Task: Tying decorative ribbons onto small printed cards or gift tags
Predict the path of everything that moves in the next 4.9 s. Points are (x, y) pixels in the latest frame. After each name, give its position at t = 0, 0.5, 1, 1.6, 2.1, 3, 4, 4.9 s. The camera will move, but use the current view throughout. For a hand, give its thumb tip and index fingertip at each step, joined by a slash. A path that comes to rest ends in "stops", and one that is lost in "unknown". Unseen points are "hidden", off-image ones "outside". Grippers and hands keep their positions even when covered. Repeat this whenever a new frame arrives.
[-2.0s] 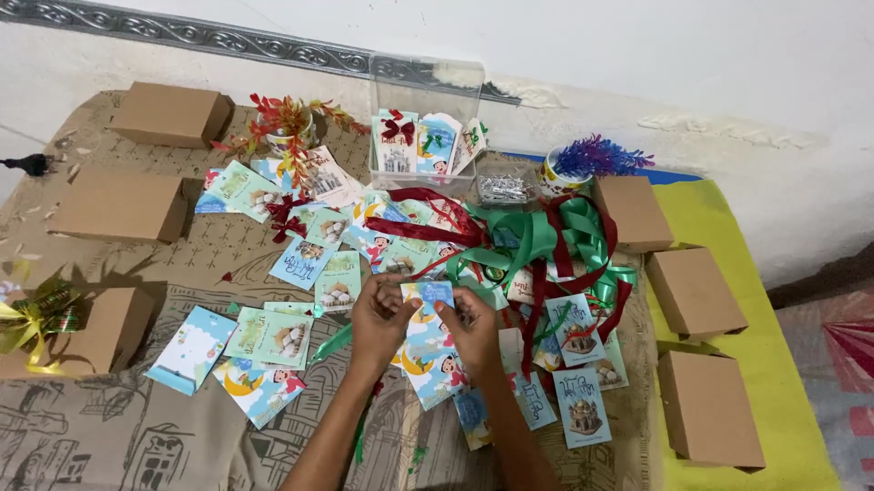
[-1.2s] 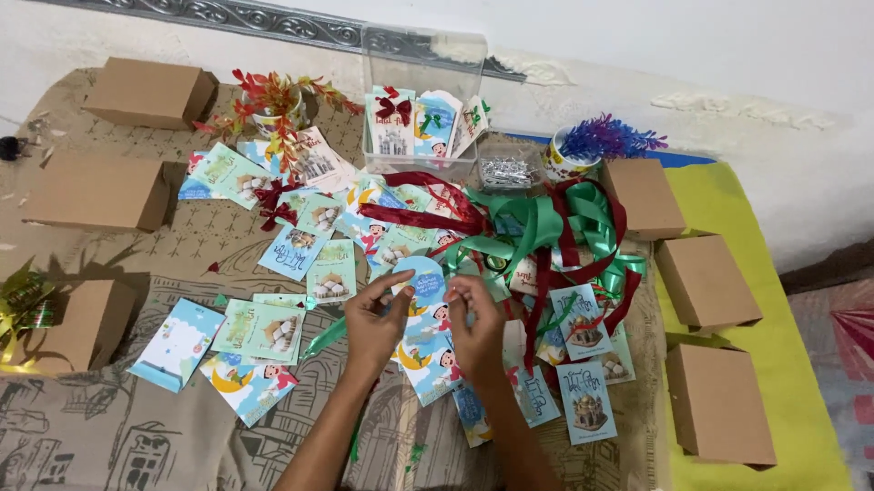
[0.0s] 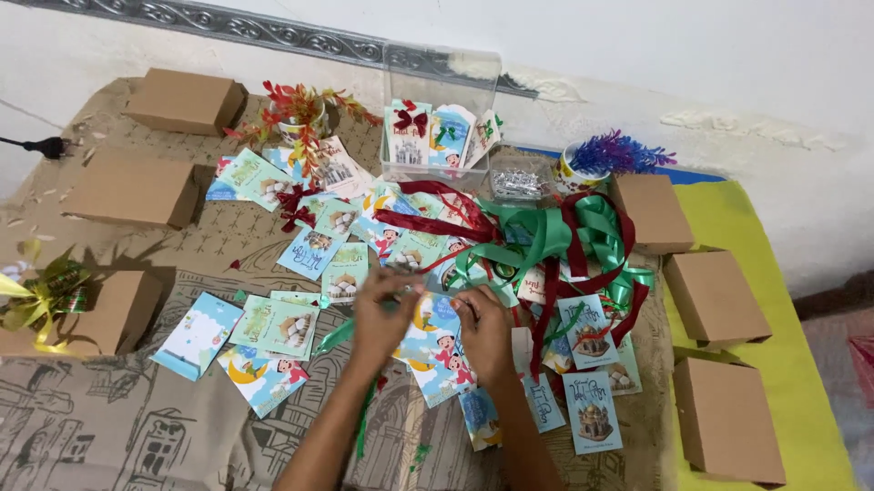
small dark red ribbon bow: (298, 215) (292, 208) (303, 207) (439, 287) (440, 290) (438, 291) (436, 297) (442, 305)
left hand: (422, 289)/(426, 280) (293, 221)/(285, 209) (305, 226)/(305, 224) (431, 292)/(430, 283) (437, 301)/(429, 286) (437, 295)/(431, 288) (427, 299)/(425, 286) (440, 308)/(430, 285)
right hand: (461, 300)/(453, 301) (476, 295)/(462, 283) (477, 300)/(472, 288) (450, 305)/(444, 296) (445, 306)/(440, 298) (444, 304)/(440, 298) (436, 306)/(436, 296) (442, 309)/(428, 297)

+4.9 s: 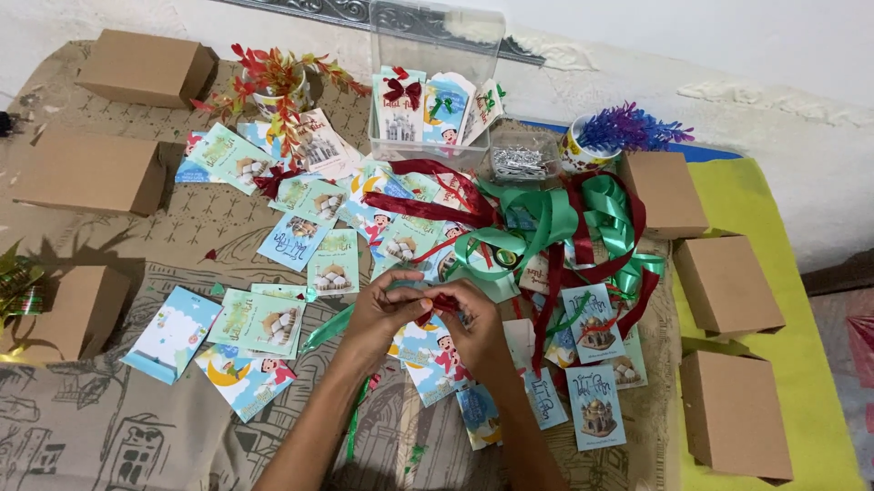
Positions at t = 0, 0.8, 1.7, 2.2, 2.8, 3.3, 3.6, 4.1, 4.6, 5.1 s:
right hand: (437, 306)/(422, 293) (448, 303)/(437, 291) (453, 304)/(439, 294) (446, 300)/(438, 293) (443, 303)/(440, 291) (443, 300)/(435, 294) (443, 298)/(437, 289) (442, 296)/(443, 285) (442, 299)/(444, 285) (443, 304)/(452, 282)

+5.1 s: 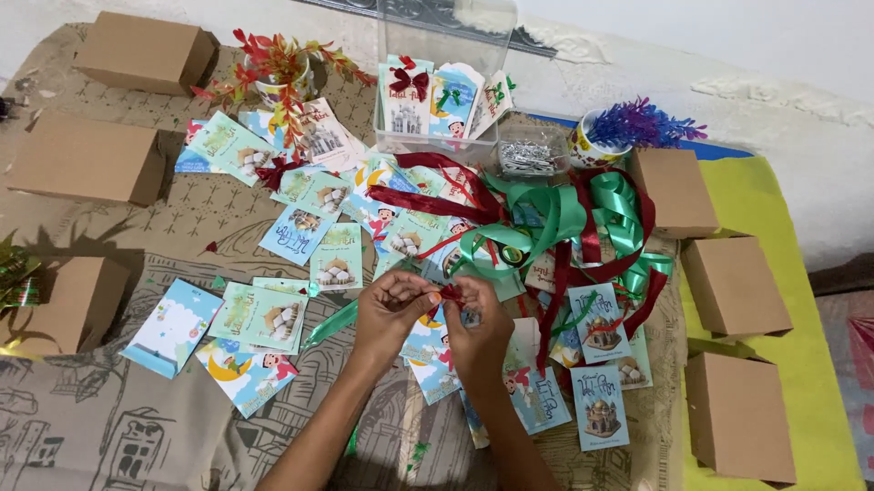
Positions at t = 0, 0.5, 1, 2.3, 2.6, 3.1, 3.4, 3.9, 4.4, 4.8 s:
blue cartoon-printed envelope: (427, 337) (427, 337) (435, 323) (431, 292) stops
small dark red ribbon bow: (445, 295) (449, 297) (454, 293) (458, 292) (434, 313) (426, 320) stops
left hand: (442, 296)/(429, 284) (431, 289)/(425, 277) (434, 325)/(430, 278) (419, 295)/(417, 309) (420, 286)/(422, 295) (415, 283)/(412, 307) (419, 287)/(423, 303) (413, 286)/(421, 290) (414, 286)/(421, 287) (415, 281)/(422, 279)
right hand: (447, 301)/(457, 279) (451, 297)/(446, 288) (452, 293)/(451, 282) (456, 293)/(460, 280) (441, 304)/(429, 297) (432, 308)/(420, 305) (431, 310)/(423, 305) (425, 310)/(416, 307) stops

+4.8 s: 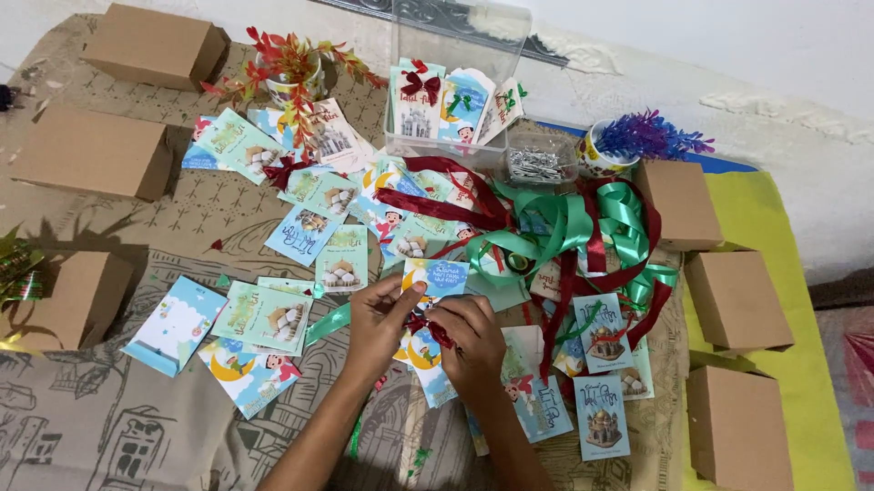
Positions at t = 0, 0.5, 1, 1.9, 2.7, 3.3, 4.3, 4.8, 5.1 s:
blue cartoon-printed envelope: (433, 296) (434, 296) (434, 297) (432, 293) (426, 286) (426, 281) (430, 313) (440, 322) (442, 322)
small dark red ribbon bow: (429, 325) (430, 321) (430, 321) (432, 318) (426, 319) (432, 316) (453, 303) (469, 299) (472, 296)
left hand: (424, 285)/(430, 283) (425, 285)/(429, 285) (426, 284)/(431, 286) (420, 287)/(426, 287) (414, 276)/(419, 273) (413, 285)/(411, 272) (425, 293)/(429, 299) (434, 302)/(435, 292) (442, 303)/(442, 298)
right hand: (434, 315)/(424, 309) (439, 311)/(429, 308) (439, 309)/(430, 307) (440, 309)/(432, 305) (434, 315)/(427, 307) (441, 312)/(431, 305) (454, 304)/(455, 292) (461, 305)/(462, 292) (464, 304)/(465, 292)

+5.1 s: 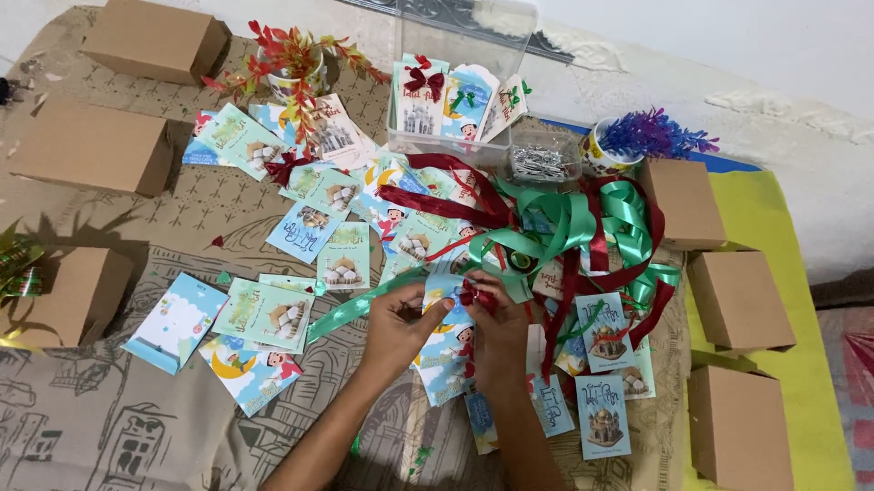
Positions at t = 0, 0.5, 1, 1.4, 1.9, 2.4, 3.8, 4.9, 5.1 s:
small dark red ribbon bow: (474, 295) (473, 295) (463, 299) (455, 298) (448, 297) (449, 295) (455, 292) (458, 300) (459, 302)
left hand: (443, 301)/(444, 296) (450, 303)/(433, 316) (449, 296)/(439, 312) (453, 299)/(427, 314) (444, 302)/(440, 299) (442, 303)/(443, 305) (443, 293)/(446, 289) (446, 293)/(451, 284) (446, 294)/(452, 283)
right hand: (465, 303)/(467, 290) (470, 303)/(463, 287) (462, 300)/(461, 291) (457, 302)/(457, 288) (463, 291)/(457, 287) (457, 294)/(453, 285) (462, 296)/(468, 276) (457, 299)/(448, 288) (458, 307)/(450, 281)

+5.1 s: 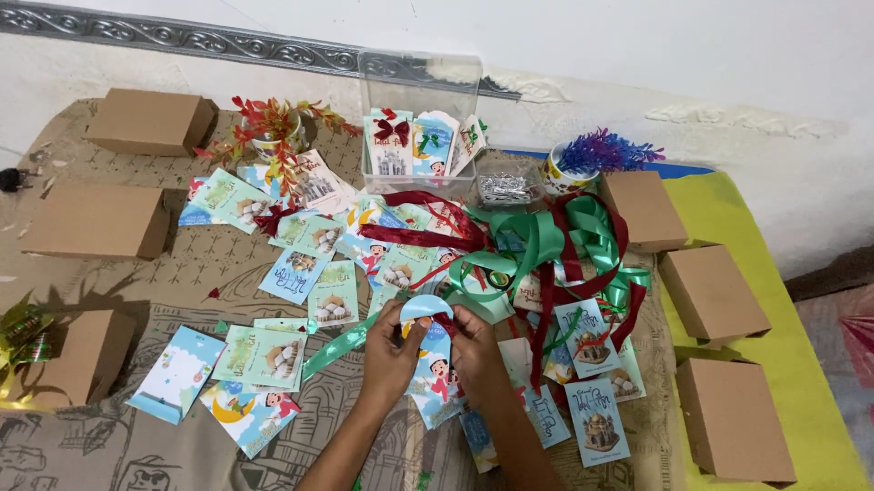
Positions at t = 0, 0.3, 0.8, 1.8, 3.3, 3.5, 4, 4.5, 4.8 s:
blue cartoon-printed envelope: (432, 348) (427, 344) (424, 340) (427, 341) (427, 344) (426, 341) (416, 336) (423, 340) (429, 343)
small dark red ribbon bow: (441, 323) (438, 317) (434, 314) (436, 316) (444, 320) (441, 317) (428, 310) (431, 313) (442, 318)
left hand: (427, 317)/(433, 306) (420, 312)/(425, 307) (417, 312)/(418, 302) (422, 312)/(424, 319) (432, 318)/(433, 312) (428, 315)/(429, 305) (410, 308)/(412, 301) (420, 312)/(421, 305) (428, 318)/(430, 309)
right hand: (442, 329)/(432, 305) (432, 320)/(426, 312) (439, 325)/(428, 315) (437, 323)/(427, 310) (445, 326)/(440, 324) (438, 321)/(434, 322) (450, 327)/(446, 315) (424, 321)/(422, 326) (427, 320)/(426, 319)

